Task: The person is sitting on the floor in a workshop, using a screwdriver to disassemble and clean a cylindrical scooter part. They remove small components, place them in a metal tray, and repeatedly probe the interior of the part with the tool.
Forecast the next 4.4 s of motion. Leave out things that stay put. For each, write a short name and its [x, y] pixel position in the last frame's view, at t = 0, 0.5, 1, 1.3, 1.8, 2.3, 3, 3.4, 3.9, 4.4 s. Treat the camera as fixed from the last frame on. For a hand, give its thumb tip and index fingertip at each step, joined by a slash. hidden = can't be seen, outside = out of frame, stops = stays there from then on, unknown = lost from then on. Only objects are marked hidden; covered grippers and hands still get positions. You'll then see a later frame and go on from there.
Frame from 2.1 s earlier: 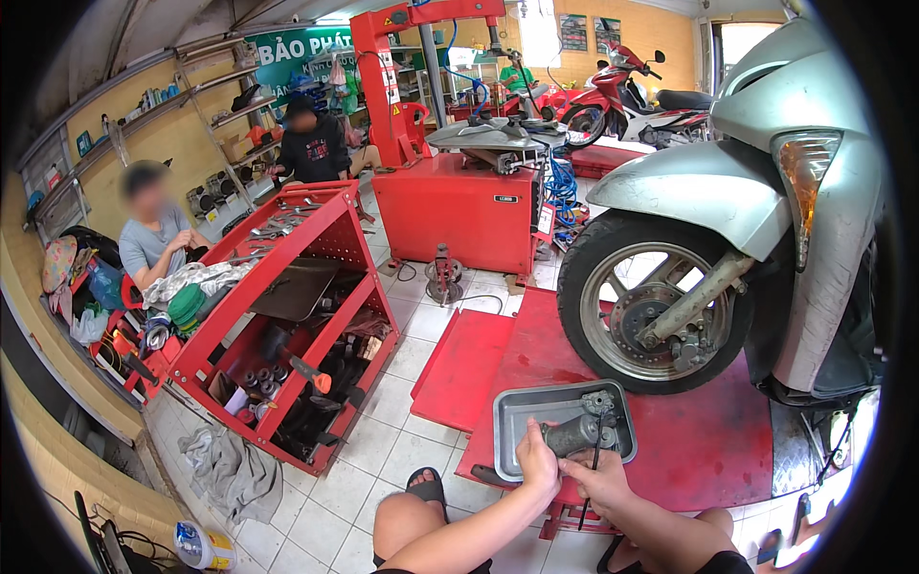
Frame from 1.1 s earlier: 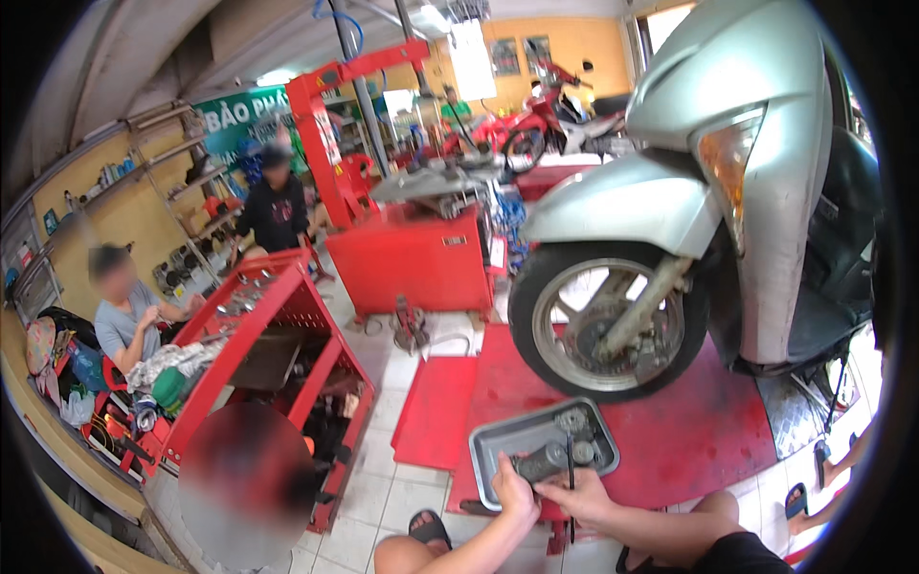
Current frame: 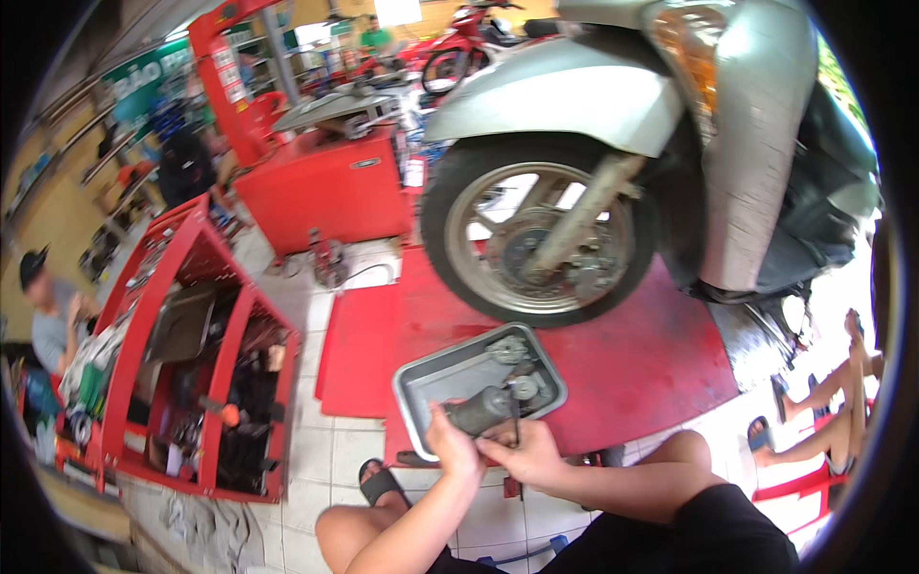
grey cylindrical starter motor: [480, 412] [441, 408] [441, 405] [441, 406] [444, 404] [436, 410] [462, 416] [462, 417] [471, 420] [475, 423]
black T-handle screwdriver: [515, 430] [477, 419] [472, 418] [475, 420] [500, 459] [529, 401] [532, 405] [528, 407] [522, 404] [529, 406]
left hand: [428, 407]/[455, 405] [406, 396]/[434, 383] [405, 392]/[431, 381] [408, 390]/[435, 379] [397, 396]/[424, 391] [401, 404]/[429, 392] [419, 405]/[443, 404] [418, 406]/[443, 405] [425, 408]/[451, 407] [431, 410]/[456, 411]
right hand: [477, 447]/[481, 442] [449, 439]/[455, 436] [441, 435]/[447, 433] [445, 436]/[448, 436] [489, 417]/[480, 422] [512, 415]/[501, 405] [530, 410]/[512, 411] [521, 414]/[510, 411] [517, 416]/[511, 391] [522, 411]/[515, 380]

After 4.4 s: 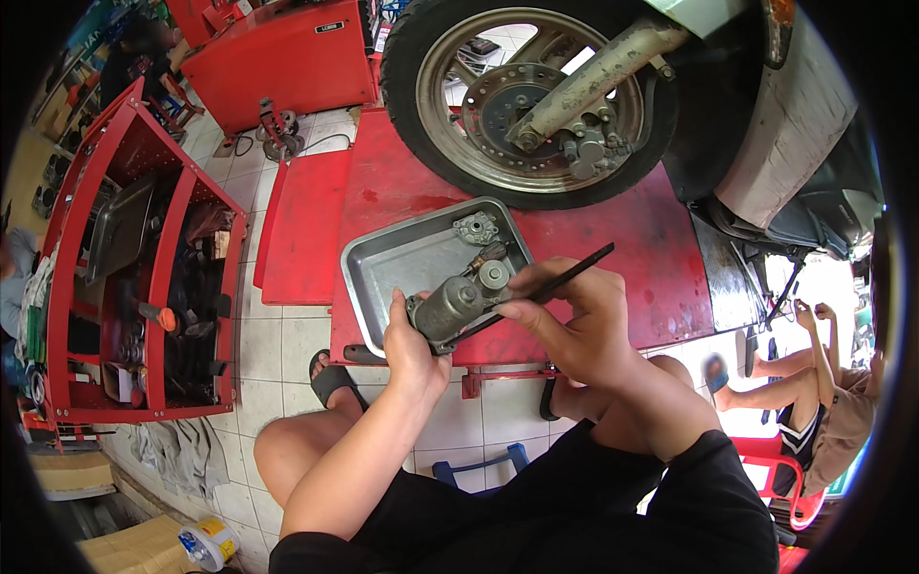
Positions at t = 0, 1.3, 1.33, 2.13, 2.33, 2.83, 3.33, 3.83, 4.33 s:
grey cylindrical starter motor: [448, 310] [448, 312] [450, 310] [444, 313] [438, 310] [397, 290] [389, 288] [425, 301] [358, 297]
black T-handle screwdriver: [534, 296] [528, 304] [526, 302] [534, 312] [528, 321] [549, 263] [538, 258] [515, 252] [476, 310]
left hand: [396, 291]/[426, 294] [398, 291]/[427, 295] [398, 291]/[427, 295] [388, 287]/[423, 291] [383, 288]/[416, 292] [357, 269]/[390, 264] [350, 249]/[392, 261] [370, 245]/[433, 274] [359, 263]/[378, 270]
right hand: [523, 301]/[519, 258] [519, 310]/[507, 295] [516, 304]/[505, 291] [510, 322]/[507, 323] [502, 334]/[495, 329] [541, 262]/[534, 250] [527, 233]/[520, 241] [528, 272]/[525, 267] [464, 340]/[466, 297]

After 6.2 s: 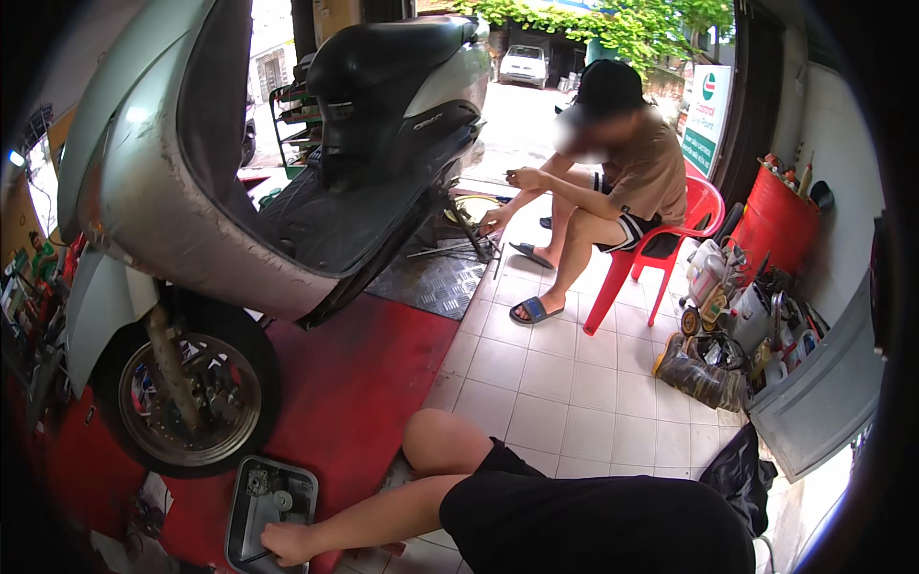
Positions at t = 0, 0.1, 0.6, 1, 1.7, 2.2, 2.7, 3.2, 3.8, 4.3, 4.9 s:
grey cylindrical starter motor: hidden hidden hidden [234, 525] [247, 538] [263, 532] [265, 534] [264, 537] [269, 534] [276, 525] [277, 533]
black T-handle screwdriver: [258, 555] [258, 526] [269, 504] [305, 474] [316, 529] [321, 531] [324, 530] [323, 530] [324, 527] [322, 513] [319, 524]
left hand: outside/[189, 562] outside/[200, 550] [215, 548]/[223, 525] [228, 548]/[244, 516] [255, 550]/[262, 527] [272, 545]/[288, 524] [281, 548]/[290, 526] [277, 550]/[287, 530] [289, 544]/[291, 528] [295, 530]/[299, 513] [296, 540]/[298, 523]
right hand: [285, 554]/[282, 546] [278, 542]/[275, 532] [282, 542]/[276, 526] [291, 512]/[288, 507] [294, 541]/[278, 535] [306, 547]/[288, 539] [307, 550]/[293, 541] [304, 550]/[293, 543] [304, 542]/[292, 535] [310, 531]/[294, 527] [314, 544]/[295, 534]

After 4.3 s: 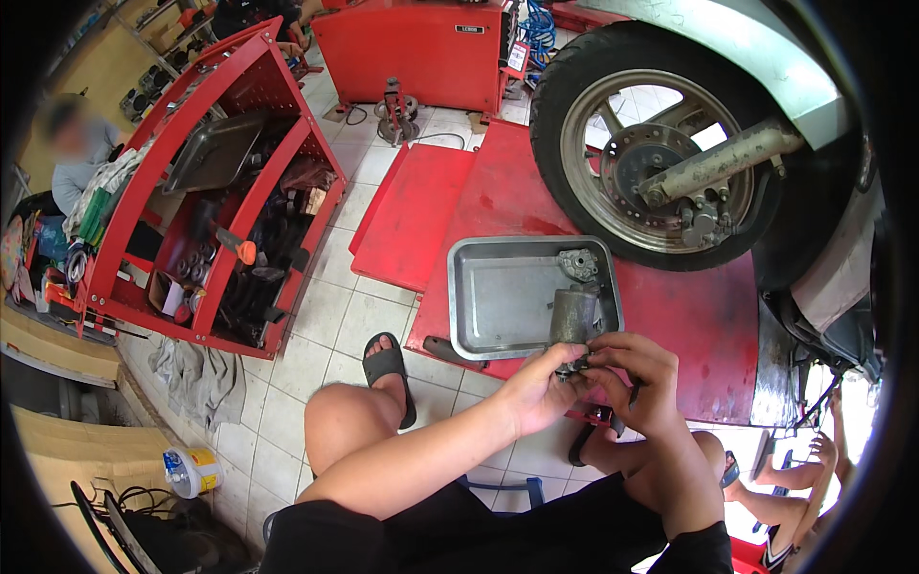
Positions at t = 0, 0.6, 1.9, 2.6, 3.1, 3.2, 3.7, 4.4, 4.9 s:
grey cylindrical starter motor: [573, 324] [562, 327] [550, 299] [550, 298] [547, 289] [547, 292] [550, 301] [550, 322] [536, 314]
black T-handle screwdriver: [632, 395] [613, 392] hidden [575, 367] [566, 365] [564, 365] [555, 363] [584, 390] [600, 348]
left hand: [574, 348]/[589, 343] [560, 352]/[576, 345] [516, 318]/[538, 321] [516, 316]/[534, 317] [510, 311]/[531, 315] [514, 311]/[532, 314] [524, 319]/[539, 322] [540, 344]/[558, 342] [534, 335]/[553, 332]
right hand: [593, 376]/[597, 360] [573, 383]/[586, 362] [543, 367]/[568, 352] [558, 367]/[577, 353] [553, 356]/[571, 345] [552, 360]/[569, 347] [553, 360]/[568, 350] [560, 377]/[575, 357] [612, 353]/[610, 338]

